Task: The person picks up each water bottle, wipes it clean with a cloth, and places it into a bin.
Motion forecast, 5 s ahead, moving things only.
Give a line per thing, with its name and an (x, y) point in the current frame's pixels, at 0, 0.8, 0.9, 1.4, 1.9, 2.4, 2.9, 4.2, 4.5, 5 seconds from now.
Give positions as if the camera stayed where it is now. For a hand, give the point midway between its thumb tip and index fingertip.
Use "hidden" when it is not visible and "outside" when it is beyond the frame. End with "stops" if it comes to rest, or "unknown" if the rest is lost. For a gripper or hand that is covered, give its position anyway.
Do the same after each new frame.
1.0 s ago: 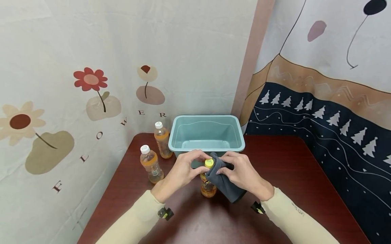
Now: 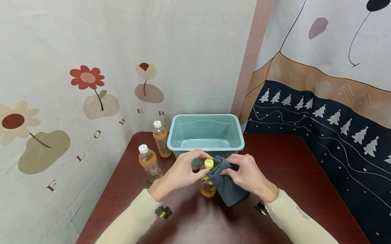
dark gray cloth: (228, 185) (228, 180) (227, 181) (228, 187) (227, 199) (229, 187) (228, 183) (228, 200) (227, 199) (228, 191)
right hand: (215, 170) (214, 167) (213, 169) (216, 175) (214, 184) (214, 172) (210, 169) (214, 186) (214, 184) (215, 175)

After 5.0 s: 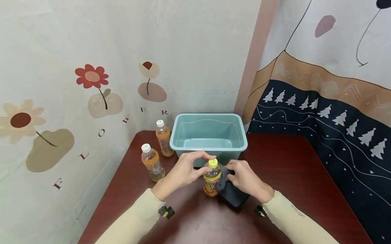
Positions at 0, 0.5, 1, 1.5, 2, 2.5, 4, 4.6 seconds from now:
dark gray cloth: (230, 191) (230, 181) (228, 180) (229, 183) (227, 193) (226, 197) (218, 180) (222, 181)
right hand: (217, 174) (216, 168) (212, 166) (215, 170) (217, 178) (212, 186) (205, 170) (212, 168)

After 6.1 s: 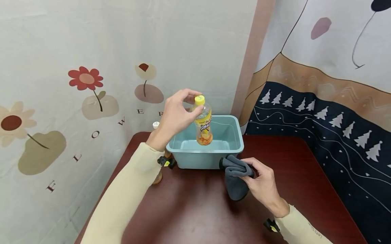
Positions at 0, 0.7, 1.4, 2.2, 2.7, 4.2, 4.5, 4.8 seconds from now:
yellow-capped drink bottle: (203, 123) (189, 128) (185, 132) stops
white-capped drink bottle: (157, 177) (157, 177) (157, 177) (157, 177) (147, 168) (188, 182) (195, 184) (199, 185)
dark gray cloth: (236, 176) (239, 178) (237, 180) (244, 180) (244, 181) (235, 178) (231, 176) (223, 177)
left hand: (196, 101) (181, 113) (177, 114) (152, 134) (140, 150) (186, 166) (195, 169) (201, 170)
right hand: (232, 169) (235, 170) (233, 171) (239, 171) (238, 172) (229, 167) (225, 164) (216, 165)

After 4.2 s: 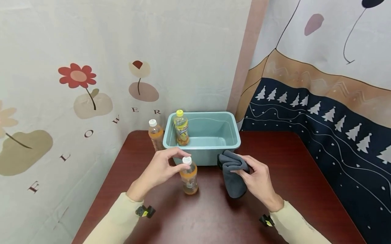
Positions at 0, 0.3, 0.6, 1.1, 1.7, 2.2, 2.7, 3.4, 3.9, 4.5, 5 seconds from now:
white-capped drink bottle: (189, 177) (197, 179) (201, 180) (202, 181) (201, 180) (199, 180) (202, 179) (199, 179) (198, 183) stops
dark gray cloth: (233, 173) (229, 172) (222, 172) (221, 179) (213, 182) (213, 183) (215, 198) (214, 187) (211, 180) (212, 180) (218, 187)
left hand: (185, 163) (194, 165) (200, 166) stops
right hand: (227, 163) (223, 160) (214, 161) (206, 169) (203, 163) (205, 171) (205, 183) (205, 171) (200, 166) (200, 171) (204, 177)

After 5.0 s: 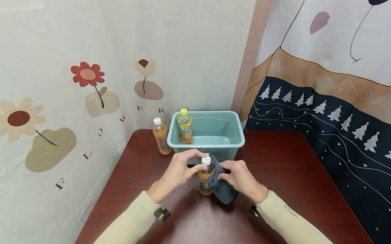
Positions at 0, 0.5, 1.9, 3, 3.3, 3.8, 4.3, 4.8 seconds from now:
dark gray cloth: (222, 185) (223, 196) (220, 181) (224, 198) (224, 196) (223, 180) (222, 181) (224, 190)
right hand: (208, 175) (208, 184) (205, 170) (207, 186) (208, 181) (206, 168) (206, 170) (209, 177)

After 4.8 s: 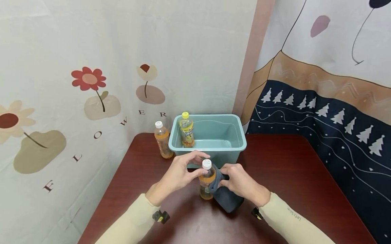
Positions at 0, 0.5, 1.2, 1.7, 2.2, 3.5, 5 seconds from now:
dark gray cloth: (225, 195) (226, 202) (227, 198) (224, 184) (224, 185) (226, 202) (225, 187)
right hand: (211, 181) (210, 191) (210, 182) (206, 170) (206, 172) (209, 190) (210, 175)

